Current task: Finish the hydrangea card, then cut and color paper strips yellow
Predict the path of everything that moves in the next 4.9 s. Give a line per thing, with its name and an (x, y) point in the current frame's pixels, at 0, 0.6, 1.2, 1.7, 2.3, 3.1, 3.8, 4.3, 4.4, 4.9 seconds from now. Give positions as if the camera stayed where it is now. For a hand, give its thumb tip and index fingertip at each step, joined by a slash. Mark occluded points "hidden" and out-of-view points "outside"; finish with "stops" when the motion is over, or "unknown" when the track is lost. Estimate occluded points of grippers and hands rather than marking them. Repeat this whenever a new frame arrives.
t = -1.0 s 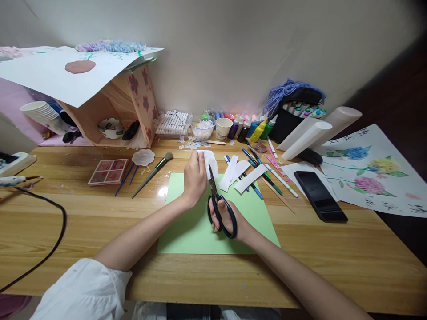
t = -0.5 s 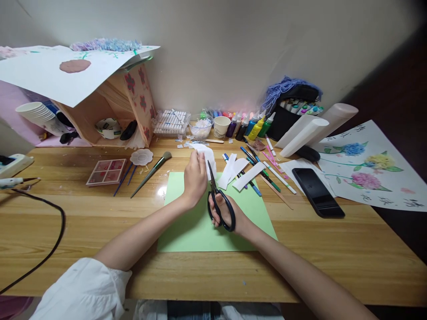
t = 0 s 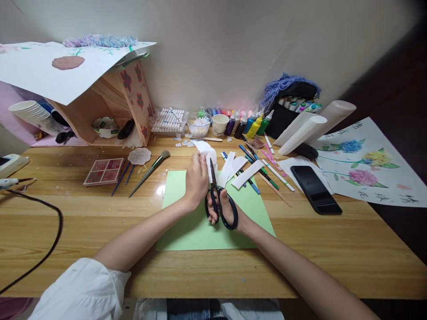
black scissors: (216, 189) (215, 189) (215, 191) (215, 191) (216, 191) (218, 200) (221, 194) (221, 192) (222, 190) (223, 187)
white paper strip: (208, 156) (209, 157) (205, 165) (207, 158) (209, 162) (210, 170) (212, 173) (213, 173) (214, 174) (214, 177)
left hand: (204, 156)/(207, 161) (205, 158)/(208, 164) (201, 151)/(202, 160) (205, 155)/(205, 159) (208, 157)/(207, 163) (206, 154)/(204, 161) (210, 156)/(207, 164) (210, 157)/(207, 165) (212, 158)/(209, 167) (213, 160)/(209, 168)
right hand: (225, 189)/(209, 205) (222, 189)/(210, 204) (216, 192)/(212, 205) (217, 190)/(209, 205) (216, 190)/(209, 204) (217, 192)/(209, 207) (219, 190)/(213, 207) (221, 188)/(216, 209) (224, 186)/(216, 209) (223, 186)/(216, 205)

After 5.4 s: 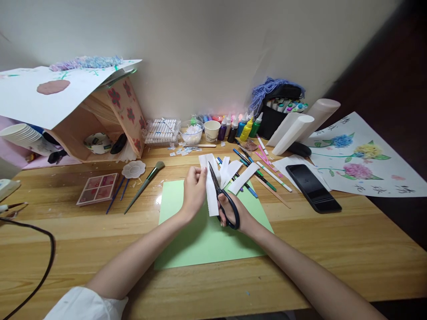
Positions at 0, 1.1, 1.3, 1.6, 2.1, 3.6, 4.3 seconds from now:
black scissors: (220, 194) (222, 191) (222, 190) (221, 189) (270, 159) (258, 173) (262, 170)
white paper strip: (210, 186) (212, 187) (213, 188) (211, 188) (205, 166) stops
white paper strip: (224, 171) (224, 171) (224, 171) (224, 171) (224, 171) (245, 182) (241, 159)
left hand: (206, 168)/(205, 176) (211, 170)/(210, 179) (210, 170)/(209, 179) (211, 171)/(210, 180) (211, 162)/(206, 157) (249, 150)/(242, 156) (238, 156)/(235, 164)
right hand: (219, 194)/(216, 210) (224, 190)/(215, 205) (220, 189)/(216, 203) (221, 187)/(214, 202) (291, 149)/(255, 171) (244, 182)/(245, 183) (241, 175)/(245, 179)

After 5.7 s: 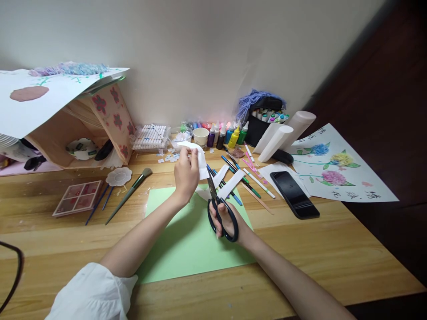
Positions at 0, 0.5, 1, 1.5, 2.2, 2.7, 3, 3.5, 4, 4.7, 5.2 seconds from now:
black scissors: (216, 204) (219, 198) (219, 197) (222, 195) (224, 193) (223, 196) (221, 200) stops
white paper strip: (199, 159) (206, 165) (206, 164) (211, 164) (214, 167) (211, 171) (210, 173) (212, 175) (211, 174) (214, 176) (210, 178)
left hand: (196, 150)/(195, 157) (202, 154)/(201, 160) (201, 154)/(202, 160) (208, 158)/(210, 157) (213, 161)/(214, 159) (209, 155)/(208, 161) (207, 157)/(207, 162) (210, 159)/(209, 164) (210, 160)/(209, 165) (213, 162)/(214, 160) (209, 157)/(207, 164)
right hand: (220, 205)/(212, 217) (229, 201)/(213, 213) (221, 200)/(215, 213) (231, 197)/(214, 209) (235, 192)/(216, 206) (226, 195)/(217, 210) (228, 197)/(210, 210) (229, 196)/(211, 209) (224, 195)/(213, 210) stops

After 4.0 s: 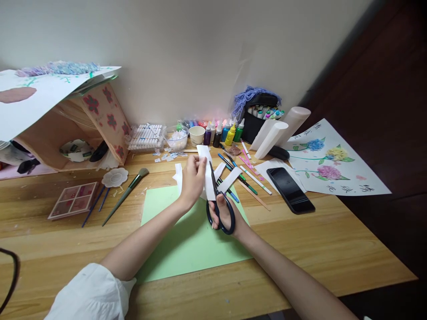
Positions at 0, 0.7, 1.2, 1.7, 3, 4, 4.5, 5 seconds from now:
black scissors: (218, 197) (219, 195) (216, 196) (217, 197) (220, 194) (223, 190) (227, 184) (231, 183)
white paper strip: (207, 172) (210, 175) (207, 177) (211, 181) (214, 184) (218, 189) (205, 181) (196, 180)
left hand: (206, 158)/(205, 163) (208, 160)/(210, 159) (204, 156)/(203, 163) (206, 158)/(203, 165) (210, 160)/(206, 168) (215, 164)/(211, 172) (203, 160)/(199, 166) (215, 176)/(211, 167)
right hand: (219, 193)/(210, 209) (221, 191)/(212, 209) (220, 194)/(210, 210) (216, 193)/(213, 214) (223, 191)/(211, 208) (221, 188)/(218, 209) (228, 183)/(221, 197) (238, 185)/(225, 196)

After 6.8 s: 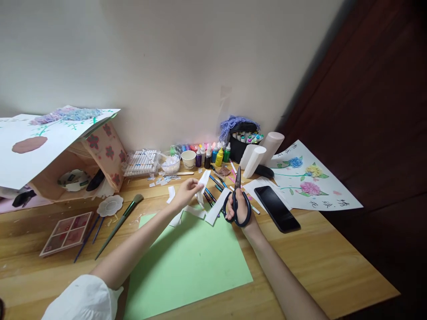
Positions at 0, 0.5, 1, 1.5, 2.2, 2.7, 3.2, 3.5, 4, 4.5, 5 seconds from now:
black scissors: (238, 192) (236, 198) (236, 193) (238, 193) (223, 200) stops
white paper strip: (171, 194) (171, 194) (171, 194) (171, 194) (184, 213) (173, 225) (178, 232) (175, 246) (174, 247) (188, 237) (190, 235)
white paper strip: (203, 182) (186, 203) (218, 200) (220, 199) (173, 207) (157, 223) stops
white paper strip: (218, 206) (218, 206) (222, 205) (223, 200) (176, 207) (162, 214) stops
white marker with yellow tip: (196, 197) (196, 197) (196, 197) (196, 197) (196, 197) (196, 197) (201, 199) (212, 226) (246, 221) (215, 246) (217, 244)
left hand: (205, 184)/(202, 187) (188, 207)/(185, 212) (216, 200)/(215, 206) (221, 209)/(216, 205) (180, 220)/(176, 207) (159, 229)/(152, 216) (188, 263)/(192, 251) (181, 258)/(184, 247) (178, 264)/(179, 277) (194, 266)/(190, 264) (194, 264)/(189, 260)
right hand: (238, 187)/(230, 203) (231, 200)/(235, 203) (233, 198)/(237, 200) (239, 195)/(244, 194) (193, 215)/(195, 215) (187, 231)/(192, 236) (205, 214)/(206, 213) (198, 231)/(199, 230) (231, 215)/(229, 217) (208, 242)/(204, 240) (212, 239)/(207, 236)

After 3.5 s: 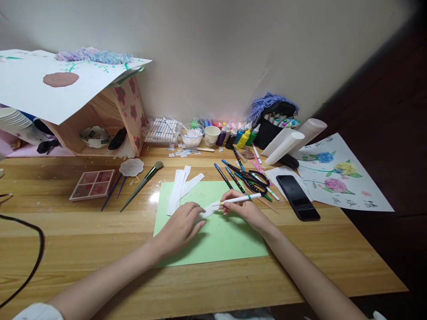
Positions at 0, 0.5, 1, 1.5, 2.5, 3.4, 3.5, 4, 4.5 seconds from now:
white paper strip: (211, 209) (214, 209) (217, 204) (219, 203) (213, 202) stops
white marker with yellow tip: (239, 199) (280, 200) (237, 218) (239, 217) (228, 197) (239, 209) (240, 207) (242, 210) (243, 205)
left hand: (205, 223)/(207, 214) (205, 227)/(204, 238) (213, 231)/(208, 230) (213, 230)/(207, 227) (212, 229)/(209, 222) (211, 230)/(211, 223) (211, 230)/(211, 224) stops
right hand: (223, 202)/(223, 202) (263, 192)/(257, 194) (229, 214)/(225, 211) (233, 212)/(229, 208) (220, 196)/(222, 197) (231, 206)/(229, 205) (232, 205)/(230, 204) (234, 208)/(232, 207) (235, 202)/(230, 200)

